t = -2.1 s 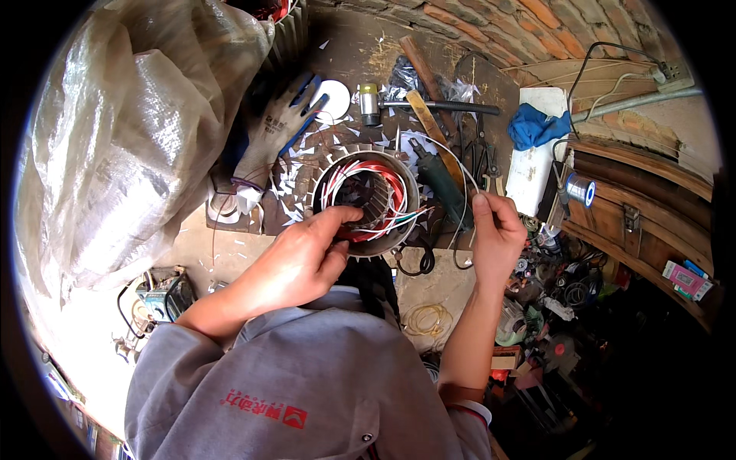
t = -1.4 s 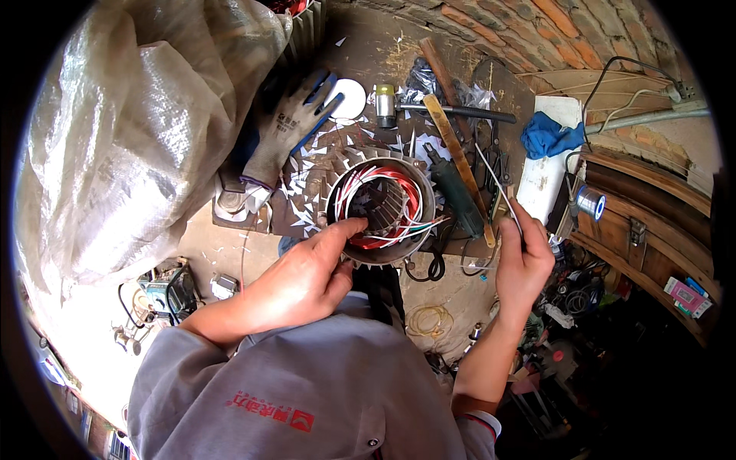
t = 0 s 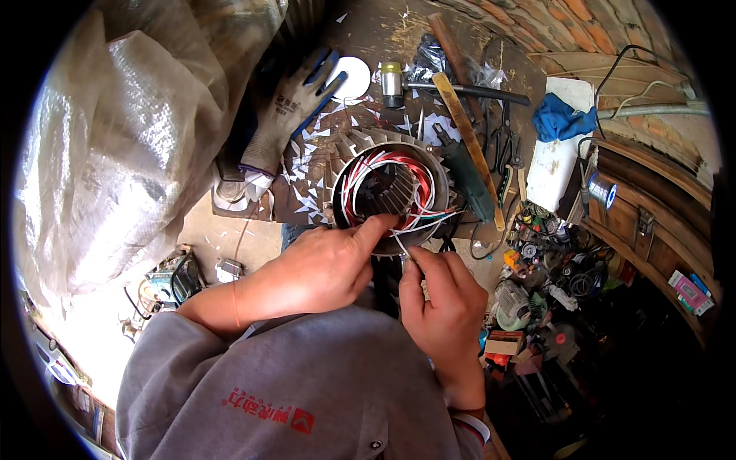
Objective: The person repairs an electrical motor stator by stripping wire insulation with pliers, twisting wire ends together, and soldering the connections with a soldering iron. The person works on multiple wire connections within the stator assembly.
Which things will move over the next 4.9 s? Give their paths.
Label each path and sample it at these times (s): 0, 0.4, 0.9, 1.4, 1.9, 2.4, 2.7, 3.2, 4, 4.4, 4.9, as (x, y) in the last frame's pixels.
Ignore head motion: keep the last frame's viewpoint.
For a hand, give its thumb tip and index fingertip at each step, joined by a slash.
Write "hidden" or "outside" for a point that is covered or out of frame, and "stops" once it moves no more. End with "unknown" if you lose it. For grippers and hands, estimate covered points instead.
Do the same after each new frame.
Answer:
black-handled scissors: (503, 138) (503, 138) (503, 138) (503, 138) (503, 138) (510, 110) (528, 121) (555, 232) (479, 255) (491, 162) (506, 178)
long white insulating sleeve: (403, 246) (413, 263) (468, 269) (446, 154) (445, 156) (425, 193) (434, 177) (425, 172) (440, 214) (476, 136) (476, 136)
left hand: (361, 266)/(387, 216) (383, 268)/(406, 242) (410, 294)/(409, 293) (423, 238)/(427, 240) (429, 247)/(431, 248) (419, 265)/(423, 263) (422, 254)/(422, 249) (426, 229)/(422, 230) (463, 243)/(452, 239) (422, 277)/(417, 270) (323, 259)/(324, 252)
right hand: (411, 265)/(415, 251) (413, 265)/(419, 262) (522, 260)/(524, 255) (495, 167)/(512, 155) (481, 125)/(484, 115) (485, 104)/(499, 97) (500, 112)/(512, 97) (514, 222)/(513, 193) (466, 251)/(464, 236) (488, 180)/(499, 160) (367, 188)/(371, 186)

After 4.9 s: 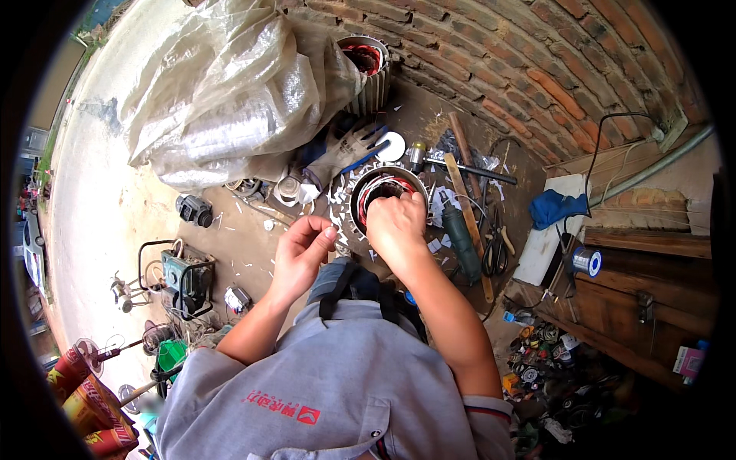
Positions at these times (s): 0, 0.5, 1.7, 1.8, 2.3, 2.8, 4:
thin copper lead wire: hidden hidden (356, 192) (347, 190) (343, 259) stops
left hand: (332, 229)/(334, 230) (328, 230)/(329, 232) (326, 231)/(328, 230) (321, 229)/(326, 229) (326, 269)/(332, 265) (329, 278)/(336, 271) (331, 268)/(327, 262)
right hand: (380, 216)/(383, 219) (390, 220)/(392, 224) (361, 196)/(364, 188) (354, 205)/(353, 186) (359, 247)/(348, 233) (358, 247)/(348, 234) (354, 260)/(350, 249)

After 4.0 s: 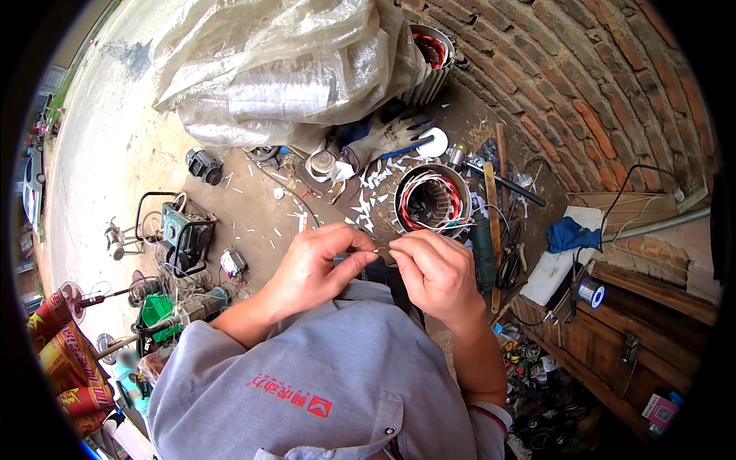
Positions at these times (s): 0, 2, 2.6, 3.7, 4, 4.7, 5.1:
thin copper lead wire: (383, 247) (376, 242) (383, 237) (403, 200) (405, 203) (346, 230) (353, 244)
left hand: (370, 259)/(367, 252) (363, 248)/(370, 240) (374, 241)/(374, 234) (387, 205)/(373, 208) (393, 195)/(379, 198) (290, 235)/(284, 234) (288, 236)/(306, 208)
right hand: (396, 254)/(395, 243) (383, 245)/(388, 240) (393, 235)/(397, 232) (428, 206)/(427, 202) (423, 213)/(423, 212) (402, 250)/(406, 240) (501, 241)/(503, 236)

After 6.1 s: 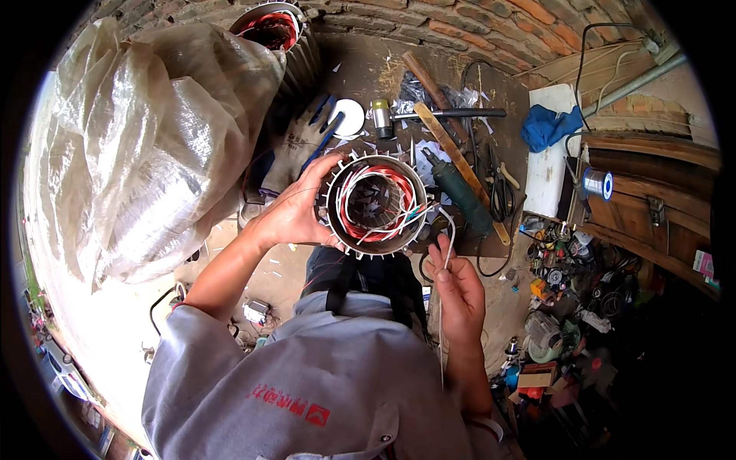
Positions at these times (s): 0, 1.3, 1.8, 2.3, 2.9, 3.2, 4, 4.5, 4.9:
long white insulating sleeve: (449, 247) (496, 258) (529, 282) (409, 174) (482, 162) (502, 242) (444, 224) (451, 228) (442, 196)
white insulating sleeve: hidden hidden hidden (400, 159) (474, 157) (456, 228) (421, 227) (423, 232) (415, 214)
left hand: (339, 252)/(340, 152) (335, 156)/(352, 149) (328, 166)/(336, 157) (331, 169)/(335, 161) (370, 155)/(376, 150) (395, 161)/(403, 147) (398, 198)/(423, 157) (394, 183)/(406, 142) (375, 184)/(397, 163)
right hand: (437, 275)/(433, 269) (488, 286)/(495, 280) (498, 276)/(479, 273) (413, 188)/(412, 193) (471, 184)/(471, 186) (462, 267)/(462, 271) (414, 249)/(414, 262) (416, 255)/(417, 267) (413, 232)/(415, 242)

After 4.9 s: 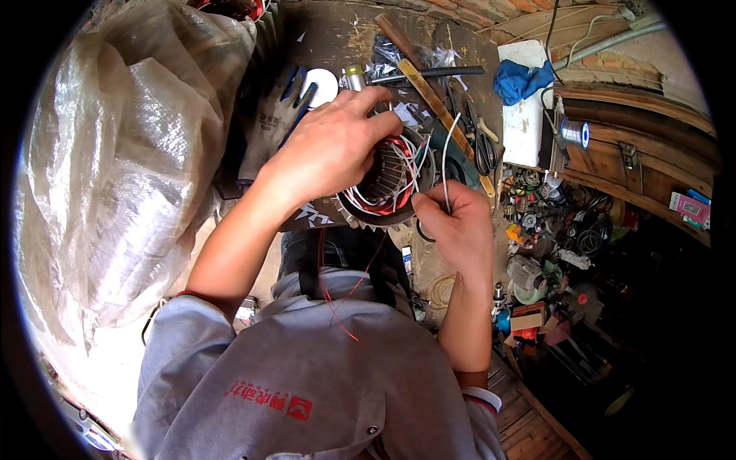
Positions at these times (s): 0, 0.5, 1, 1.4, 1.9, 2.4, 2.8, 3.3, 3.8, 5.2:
black-handled scissors: (483, 145) (483, 145) (483, 145) (483, 145) (483, 145) (483, 145) (483, 145) (483, 145) (483, 145) (514, 165)
long white insulating sleeve: (445, 158) (433, 144) (456, 161) (470, 105) (460, 199) (427, 191) (417, 185) (406, 196) (405, 203) (470, 146)
white insulating sleeve: (414, 178) (410, 165) (428, 178) (456, 110) hidden hidden hidden hidden hidden hidden
left hand: (367, 152)/(390, 128) (383, 151)/(393, 135) (387, 158)/(403, 130) (373, 168)/(382, 144) (365, 194)/(377, 171) (371, 200)/(387, 176) (378, 195)/(401, 167) (376, 200)/(403, 172) (381, 200)/(402, 172) (435, 185)/(426, 188)
right hand: (415, 198)/(417, 207) (411, 183)/(415, 195) (436, 201)/(438, 215) (471, 137)/(468, 144) (471, 231)/(474, 222) (431, 208)/(431, 216) (421, 203)/(421, 213) (404, 207)/(408, 207) (402, 213)/(405, 212) (477, 163)/(480, 141)

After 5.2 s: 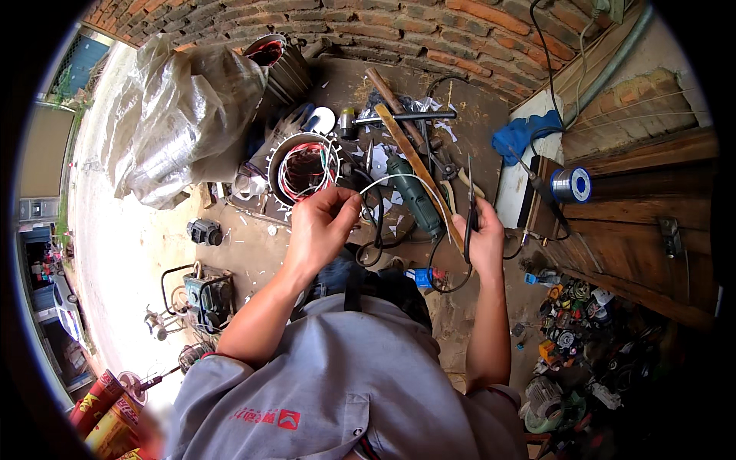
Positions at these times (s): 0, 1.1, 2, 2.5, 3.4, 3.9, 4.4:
black-handled scissors: (470, 210) (438, 218) (320, 139) stops
long white insulating sleeve: (408, 176) (464, 177) (425, 177) (309, 330) (354, 241) (331, 222) (318, 215)
left hand: (354, 198)/(355, 203) (390, 221)/(388, 215) (209, 227)/(208, 216) (266, 182)/(280, 168) (269, 201)/(285, 203) (275, 203)/(292, 202) (281, 201)/(294, 201)
right hand: (457, 219)/(469, 199) (422, 223)/(436, 211) (439, 168)/(438, 163) (308, 333)/(307, 317) (353, 253)/(382, 228) (334, 233)/(360, 217) (327, 220)/(345, 202)

